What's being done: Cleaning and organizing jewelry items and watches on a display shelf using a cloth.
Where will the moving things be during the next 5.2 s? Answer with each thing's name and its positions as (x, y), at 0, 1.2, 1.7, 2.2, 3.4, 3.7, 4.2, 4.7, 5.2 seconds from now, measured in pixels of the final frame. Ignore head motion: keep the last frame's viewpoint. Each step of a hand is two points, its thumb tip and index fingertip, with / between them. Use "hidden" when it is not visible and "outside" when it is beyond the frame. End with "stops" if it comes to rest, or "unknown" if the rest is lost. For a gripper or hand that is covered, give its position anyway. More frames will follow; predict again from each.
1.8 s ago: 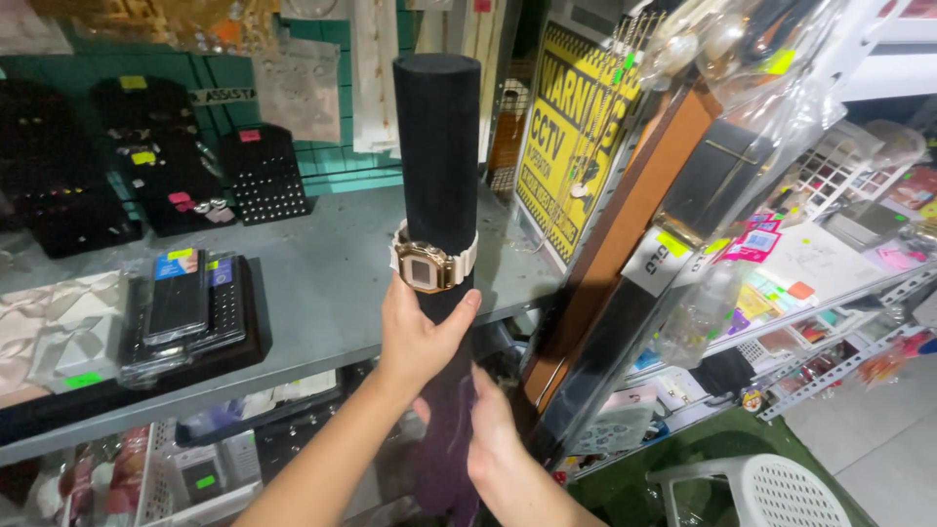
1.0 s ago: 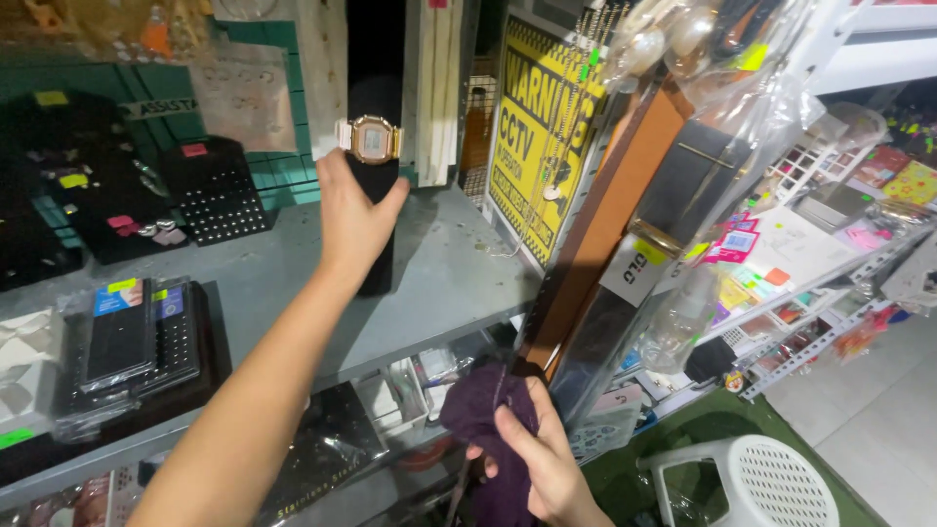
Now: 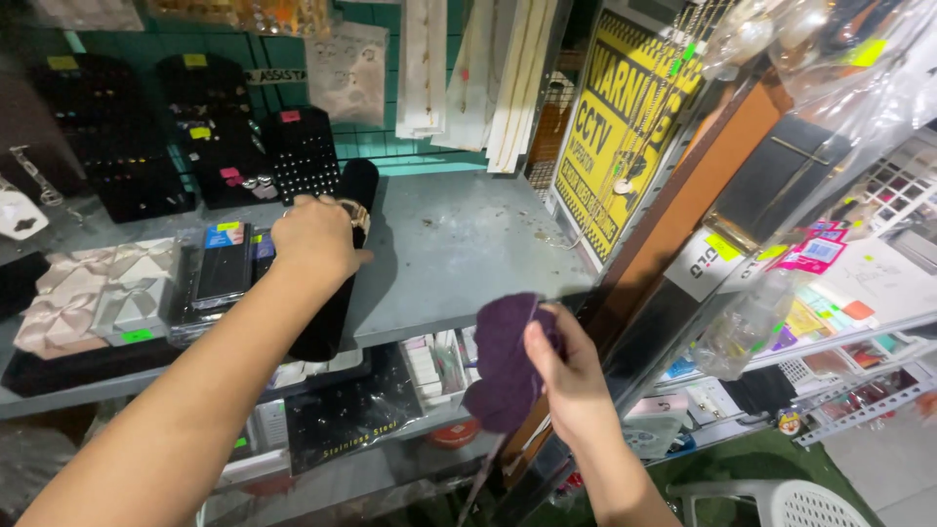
black velvet display roll with watch: (340, 256) (360, 264) stops
purple cloth: (507, 359) (542, 150) (527, 76) (508, 6) (483, 125) (501, 122) (527, 116) (540, 75) (512, 43)
long white packet with thin gold necklace: (515, 85) (535, 16) outside (470, 102) (500, 41) (498, 45) (487, 50) (480, 47) (478, 79)
left hand: (372, 262)/(322, 217) (527, 123)/(490, 99) (524, 85)/(495, 58) (488, 77)/(490, 33) (465, 59)/(507, 91) (490, 100)/(496, 100) (481, 99)/(487, 108) (472, 101)/(472, 105) (479, 101)/(476, 105)
right hand: (527, 328)/(520, 325) (543, 136)/(567, 101) (542, 46)/(573, 14) outside (477, 152)/(473, 123) (513, 148)/(519, 91) (540, 62)/(546, 43) (577, 2)/outside outside

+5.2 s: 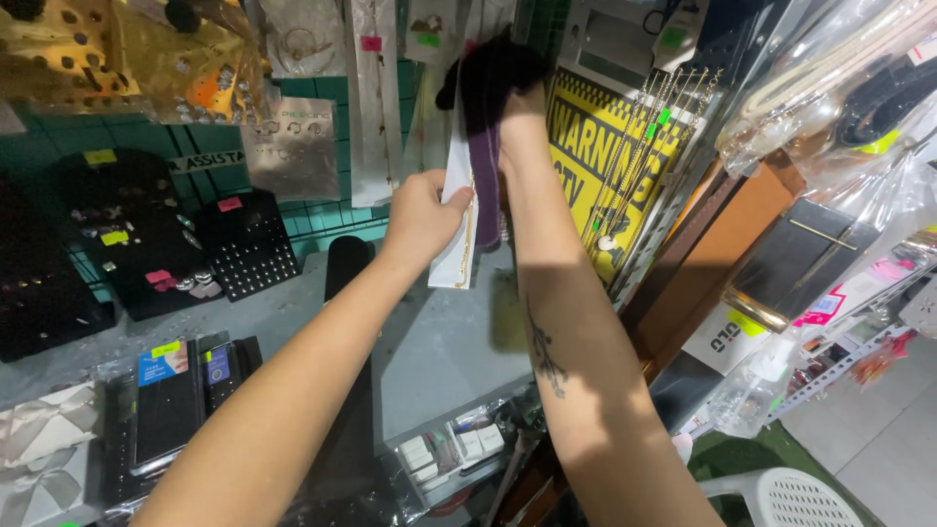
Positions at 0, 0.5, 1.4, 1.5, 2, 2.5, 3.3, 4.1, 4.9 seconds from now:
purple cloth: (486, 117) (473, 216) (535, 261) (531, 267) (534, 274) (475, 191) (467, 130) (496, 253) (528, 272)
long white packet with thin gold necklace: (460, 161) (467, 123) (519, 131) (518, 135) (515, 111) hidden hidden hidden hidden
long white packet with gold chain: hidden hidden hidden hidden (456, 78) (456, 100) (439, 143) (499, 106) (523, 136)
left hand: (471, 190)/(464, 191) (456, 184)/(404, 186) (473, 141)/(457, 120) (463, 144)/(448, 122) (444, 129)/(429, 110) (457, 133)/(436, 97) (444, 143)/(414, 118) (457, 146)/(449, 130) (451, 149)/(438, 136)
right hand: (487, 72)/(497, 56) (464, 176)/(468, 165) (570, 224)/(564, 204) (571, 238)/(568, 216) (547, 239)/(547, 242) (476, 104)/(470, 94) (475, 82)/(471, 72) (510, 214)/(508, 204) (562, 253)/(554, 237)

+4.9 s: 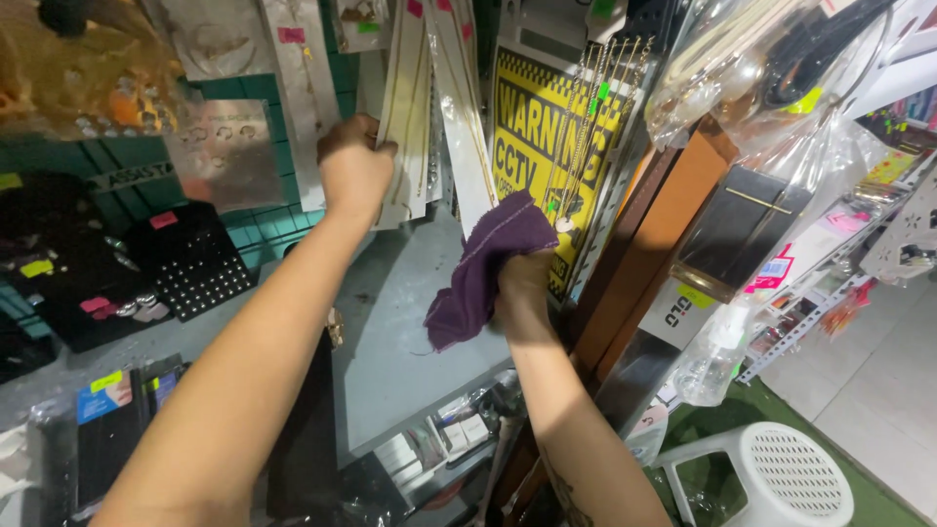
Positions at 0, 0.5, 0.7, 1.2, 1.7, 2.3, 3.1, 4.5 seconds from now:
purple cloth: (483, 263) (473, 268) (425, 210) (418, 103) (404, 164) (454, 251) (466, 267) (389, 237)
long white packet with gold chain: (398, 110) (378, 120) (381, 117) (375, 129) (374, 150) (437, 123) hidden hidden
left hand: (392, 144)/(378, 131) (370, 141)/(361, 129) (375, 136)/(362, 117) (368, 144)/(351, 127) (377, 158)/(327, 129) (396, 152)/(383, 128) (376, 134)/(365, 120) (380, 169)/(326, 139)
right hand: (514, 241)/(506, 225) (487, 238)/(478, 218) (445, 131)/(414, 136) (416, 45)/(407, 29) (391, 117)/(389, 107) (446, 217)/(465, 186) (480, 229)/(485, 209) (380, 137)/(379, 122)

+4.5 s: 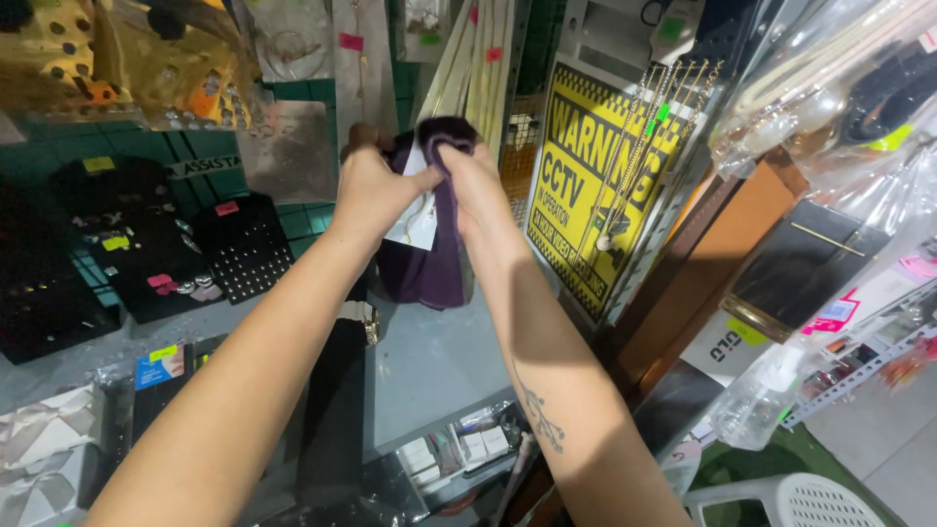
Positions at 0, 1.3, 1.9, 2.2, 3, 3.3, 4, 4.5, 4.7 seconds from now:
purple cloth: (436, 242) (506, 285) (428, 219) (451, 190) (452, 124) (467, 208) (503, 241) (507, 249) (500, 260)
long white packet with gold chain: (435, 124) (507, 126) hidden hidden hidden hidden hidden hidden hidden
long packet with thick silver chain: hidden (466, 96) (440, 80) (431, 151) (440, 176) (477, 100) (503, 96) stops
left hand: (436, 175)/(388, 144) (469, 152)/(455, 130) (419, 156)/(404, 111) (435, 159)/(423, 116) (412, 141)/(427, 159) (429, 159)/(429, 156) (485, 148)/(452, 135) (446, 140)/(403, 117) (437, 142)/(414, 120)
right hand: (437, 145)/(437, 130) (535, 230)/(543, 220) (456, 136)/(459, 107) (463, 101)/(484, 54) (457, 129)/(486, 77) (466, 167)/(492, 133) (525, 175)/(524, 154) (536, 173)/(525, 157) (523, 183)/(527, 159)

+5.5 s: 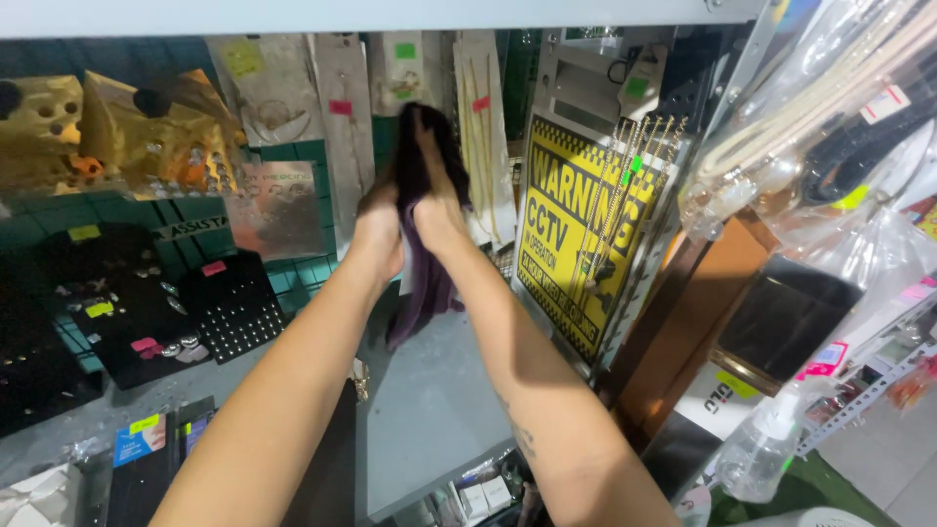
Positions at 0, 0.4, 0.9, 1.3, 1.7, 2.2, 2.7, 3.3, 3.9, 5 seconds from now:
purple cloth: (420, 220) (420, 161) (434, 267) (469, 297) (461, 263) (439, 286) (431, 274) (393, 177) (407, 246) (508, 388)
long packet with pale gold necklace: (410, 205) (414, 211) (438, 164) (471, 156) hidden hidden hidden hidden hidden hidden
left hand: (397, 167)/(414, 147) (382, 159)/(428, 153) (395, 170)/(449, 171) (470, 192)/(453, 165) (454, 187)/(433, 175) (435, 213)/(426, 187) (409, 194)/(389, 171) (388, 209)/(404, 202) (347, 188)/(401, 186) (502, 207)/(434, 165)
right hand: (417, 163)/(418, 117) (420, 174)/(432, 115) (425, 232)/(448, 187) (492, 244)/(495, 216) (477, 218)/(472, 194) (414, 201)/(425, 159) (418, 192)/(435, 144) (399, 174)/(411, 121) (393, 246)/(411, 212) (538, 421)/(516, 376)

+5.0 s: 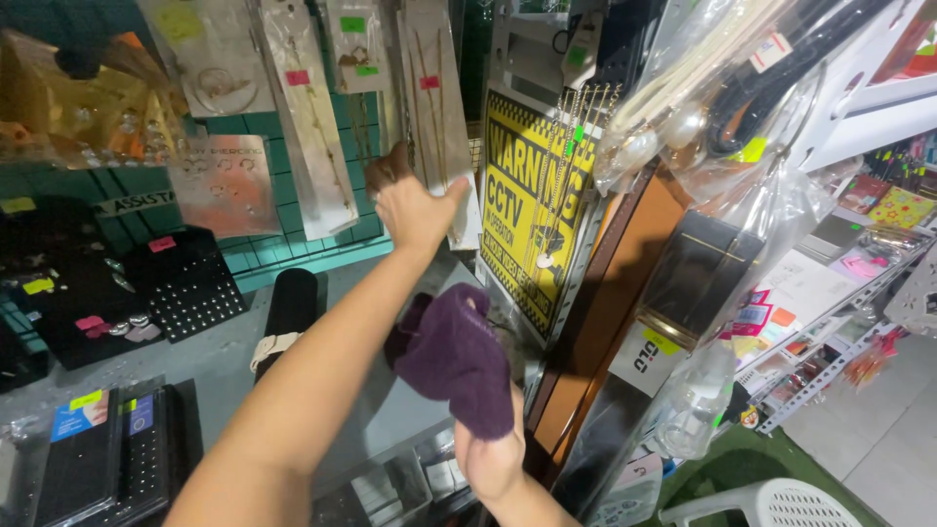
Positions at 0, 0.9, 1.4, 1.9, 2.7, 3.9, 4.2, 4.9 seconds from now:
purple cloth: (454, 356) (474, 382) (420, 236) (341, 98) (370, 160) (368, 180) (364, 84) (373, 99)
small earring packet with green stickers: (359, 48) (359, 48) (359, 48) (350, 46) (335, 43) (350, 40) stops
left hand: (464, 182)/(394, 139) (458, 140)/(436, 136) (322, 87)/(323, 77) (284, 56)/(301, 48) (322, 75)/(302, 61) (335, 66)/(321, 48) (333, 50)/(324, 43) (343, 56)/(341, 46)
right hand: (483, 387)/(463, 344) (506, 431)/(485, 407) (432, 187)/(468, 131) (343, 52)/outside (411, 111)/(419, 99) (372, 127)/(362, 108) (344, 117)/(343, 98) (387, 75)/(361, 56)

